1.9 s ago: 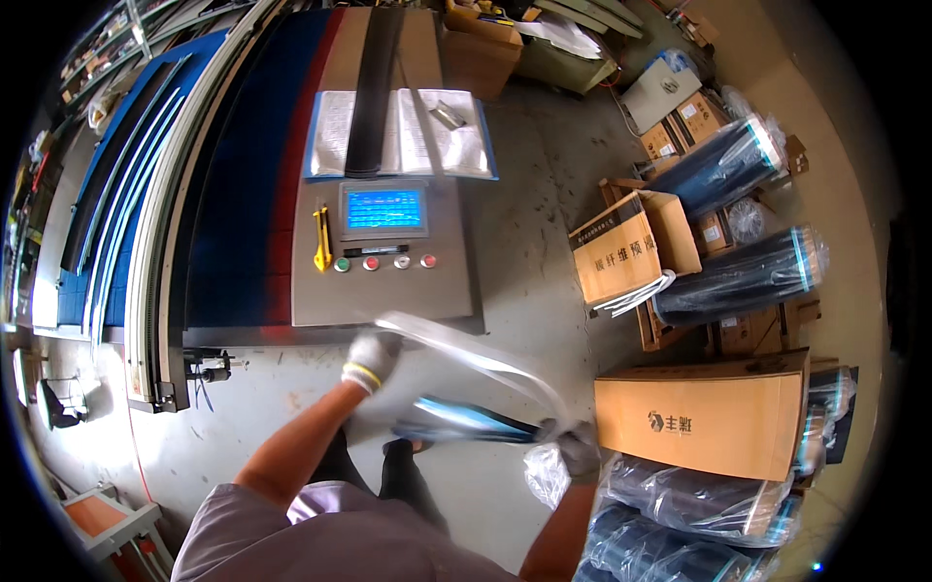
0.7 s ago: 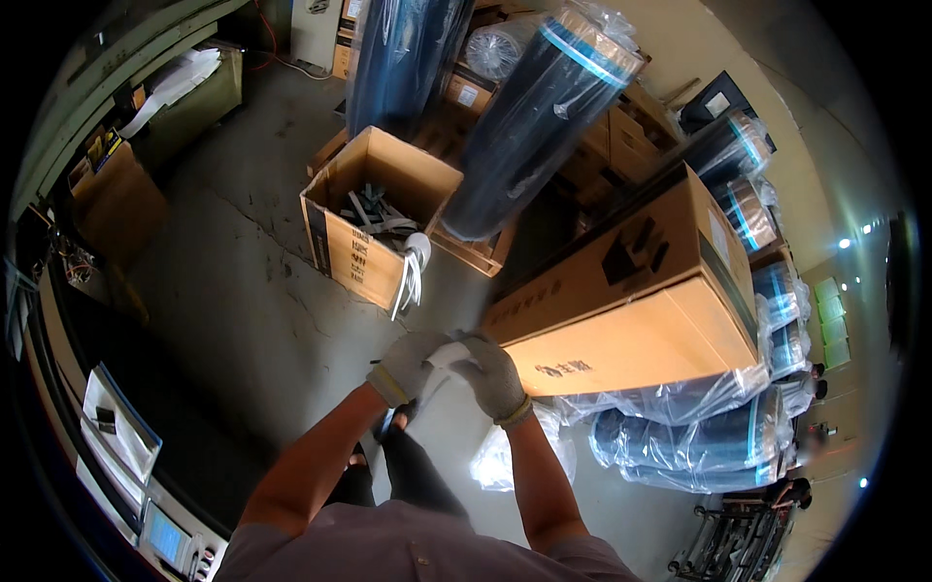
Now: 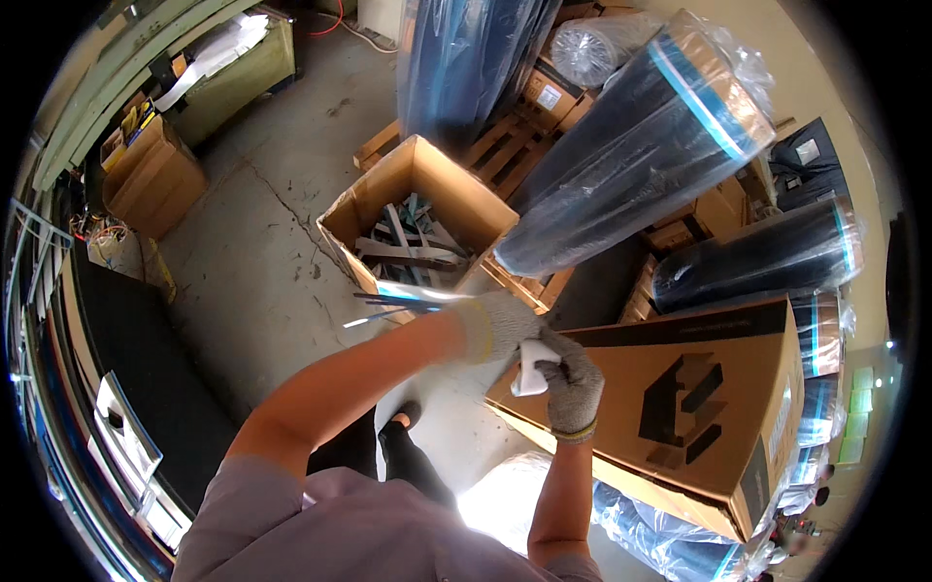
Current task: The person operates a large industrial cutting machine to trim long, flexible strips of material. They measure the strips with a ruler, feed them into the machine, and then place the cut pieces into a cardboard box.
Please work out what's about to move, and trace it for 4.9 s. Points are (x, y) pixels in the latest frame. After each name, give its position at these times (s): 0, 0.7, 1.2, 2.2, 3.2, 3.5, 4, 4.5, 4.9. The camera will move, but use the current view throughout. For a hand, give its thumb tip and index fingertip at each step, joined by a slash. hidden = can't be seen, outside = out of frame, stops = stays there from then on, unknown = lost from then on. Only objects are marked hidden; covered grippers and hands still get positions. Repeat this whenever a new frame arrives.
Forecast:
bunch of white-backed scrap strips: (530, 361) (430, 323) (444, 323) stops
left hand: (506, 345)/(515, 338) (414, 303)/(422, 293) (438, 334)/(429, 322) (454, 345)/(444, 317) (412, 571)/(408, 548) (289, 567)/(281, 558) outside outside outside
right hand: (535, 369)/(543, 333) (443, 328)/(446, 329) (448, 326)/(457, 325) (458, 419)/(466, 422) (432, 569)/(435, 563) (394, 575)/(396, 571) outside (213, 570)/(219, 577) (160, 569)/(168, 579)

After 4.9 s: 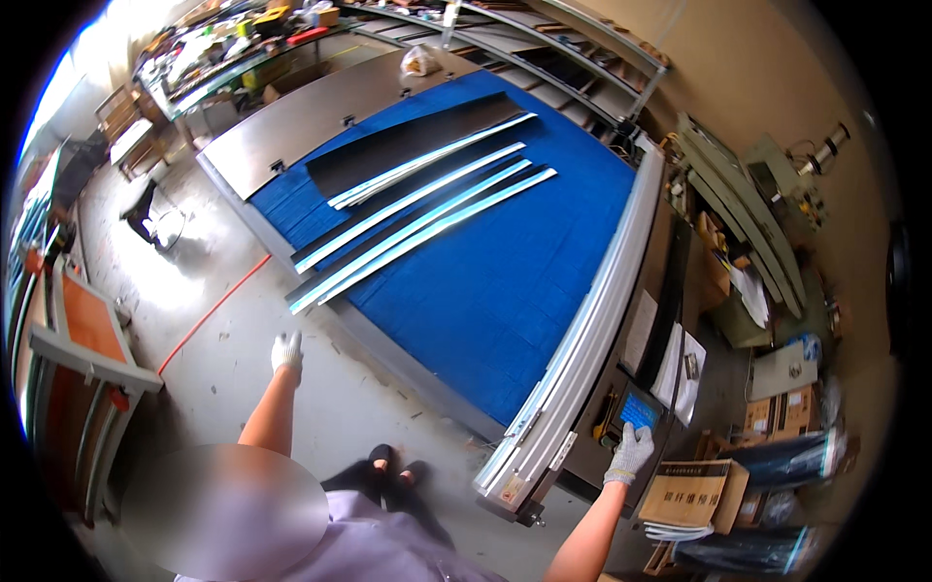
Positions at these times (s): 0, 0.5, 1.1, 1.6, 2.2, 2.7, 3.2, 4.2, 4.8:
bunch of narrow black strips with blue edges: (418, 228) (418, 228) (415, 225) (398, 196) (408, 210) (384, 198) (309, 105) stops
left hand: (299, 334)/(291, 335) (312, 296)/(312, 305) (262, 296)/(264, 299) (259, 280)/(261, 277) (303, 268)/(289, 271) (229, 260)/(231, 257) (159, 261)/(165, 255) (283, 178)/(289, 175) (317, 192)/(311, 194)
right hand: (626, 427)/(630, 444) (405, 319)/(414, 328) (401, 232)/(397, 239) (483, 130)/(489, 126) (349, 259)/(357, 269) (398, 196)/(394, 202) (331, 60)/(333, 66) (325, 204)/(335, 197) (348, 208)/(357, 214)

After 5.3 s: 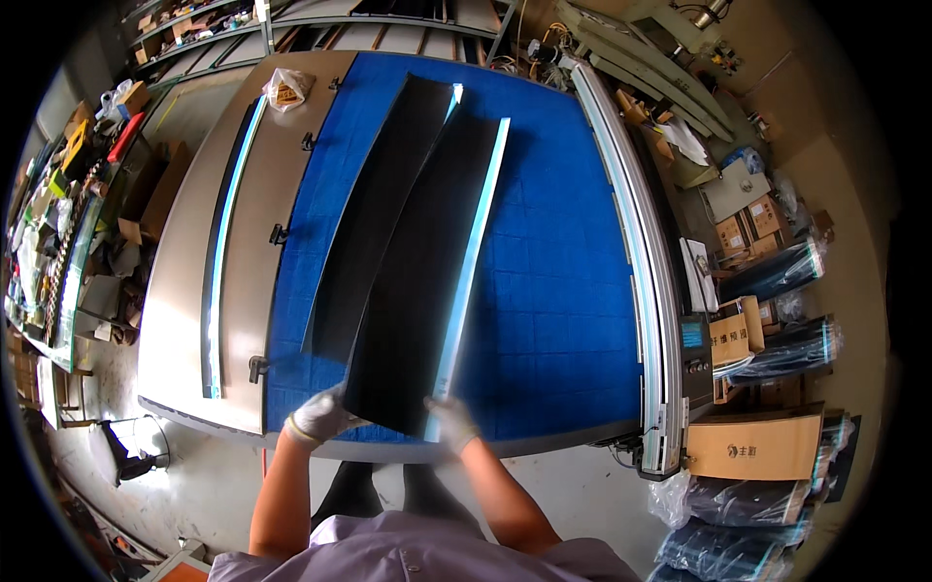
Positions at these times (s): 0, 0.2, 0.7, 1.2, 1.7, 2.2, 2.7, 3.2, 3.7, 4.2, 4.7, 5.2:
wide black sheet with white backing: (428, 262) (425, 283) (456, 294) (451, 299) (435, 326) (426, 343) (451, 349) (463, 347) (440, 347) (430, 338) (438, 335) (453, 351)
left hand: (332, 400)/(367, 379) (351, 381)/(346, 379) (380, 416)/(380, 396) (371, 388)/(373, 368) (285, 350)/(297, 337) (346, 367)/(358, 352) (413, 379)/(417, 375) (455, 385)/(455, 382) (282, 366)/(285, 363) (311, 337)/(311, 340) (321, 318)/(316, 320) (366, 370)/(378, 355)
right hand: (424, 398)/(426, 406) (411, 417)/(416, 422) (406, 345)/(401, 344) (448, 265)/(440, 264) (474, 344)/(475, 327) (457, 394)/(459, 391) (506, 404)/(507, 404) (483, 389)/(484, 389) (486, 390)/(490, 386) (489, 386)/(496, 375) (498, 355)/(505, 343) (503, 386)/(502, 377)

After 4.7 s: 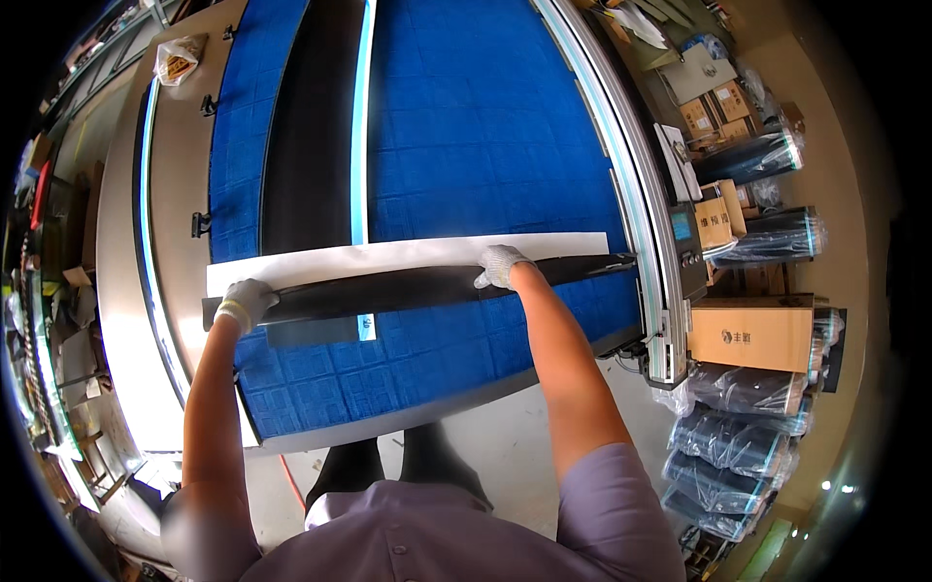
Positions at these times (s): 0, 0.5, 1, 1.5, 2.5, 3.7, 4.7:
wide black sheet with white backing: (408, 276) (429, 293) (447, 275) (444, 271) (409, 269) (439, 204) (467, 199)
left hand: (276, 297)/(272, 300) (340, 341)/(347, 319) (319, 294)/(323, 293) (288, 270)/(283, 263) (182, 279)/(181, 305) (396, 401)/(405, 395) (433, 364)/(434, 355)
right hand: (480, 285)/(485, 268) (493, 320)/(489, 310) (520, 301)/(525, 290) (594, 273)/(592, 268) (598, 259)/(599, 265) (520, 265)/(469, 262) (510, 343)/(516, 345)

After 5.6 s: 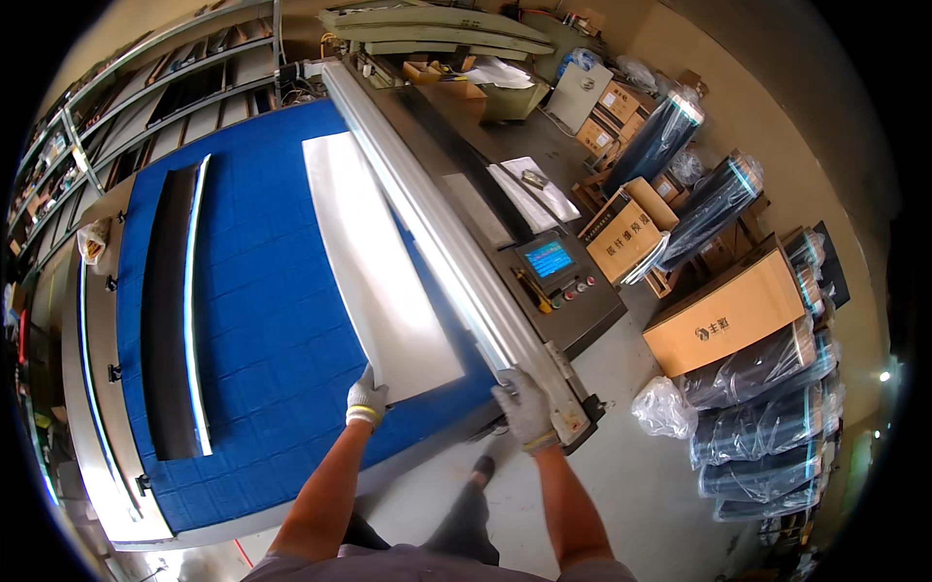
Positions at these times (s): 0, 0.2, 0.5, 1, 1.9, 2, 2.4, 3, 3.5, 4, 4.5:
wide black sheet with white backing: (371, 269) (392, 283) (404, 283) (408, 276) (406, 284) (395, 291) hidden hidden hidden hidden (407, 284)
left hand: (381, 389)/(376, 365) (400, 407)/(393, 380) (429, 393)/(419, 373) (444, 385)/(445, 396) (435, 391)/(437, 396) (425, 399)/(421, 404) (396, 416)/(396, 409) (403, 425)/(401, 419) (405, 419)/(404, 415) (415, 408)/(411, 408) (441, 395)/(444, 403)
right hand: (496, 387)/(503, 373) (578, 349)/(578, 344) (561, 354)/(559, 349) (534, 362)/(521, 348) (532, 367)/(518, 357) (527, 370)/(514, 361) (527, 359)/(520, 349) (526, 359)/(517, 351) (528, 361)/(517, 357) (529, 368)/(517, 361) (525, 372)/(511, 365)

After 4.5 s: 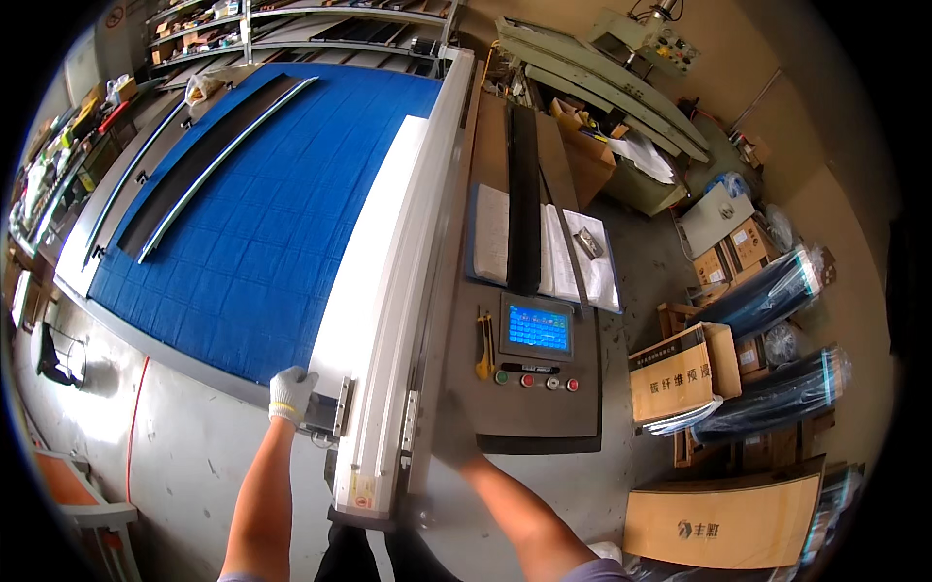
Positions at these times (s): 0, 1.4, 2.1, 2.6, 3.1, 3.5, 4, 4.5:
left hand: (314, 375)/(312, 384) (313, 379)/(309, 388) (317, 396)/(323, 345) (312, 396)/(323, 343) (312, 398)/(323, 343) (311, 398)/(323, 344) (311, 396)/(324, 346) (307, 400)/(316, 340)
right hand: (417, 427)/(411, 410) (419, 427)/(412, 407) (422, 428)/(414, 404) (423, 427)/(415, 405) (490, 398)/(499, 383) (493, 389)/(504, 375) (498, 387)/(520, 378) (494, 395)/(518, 382)

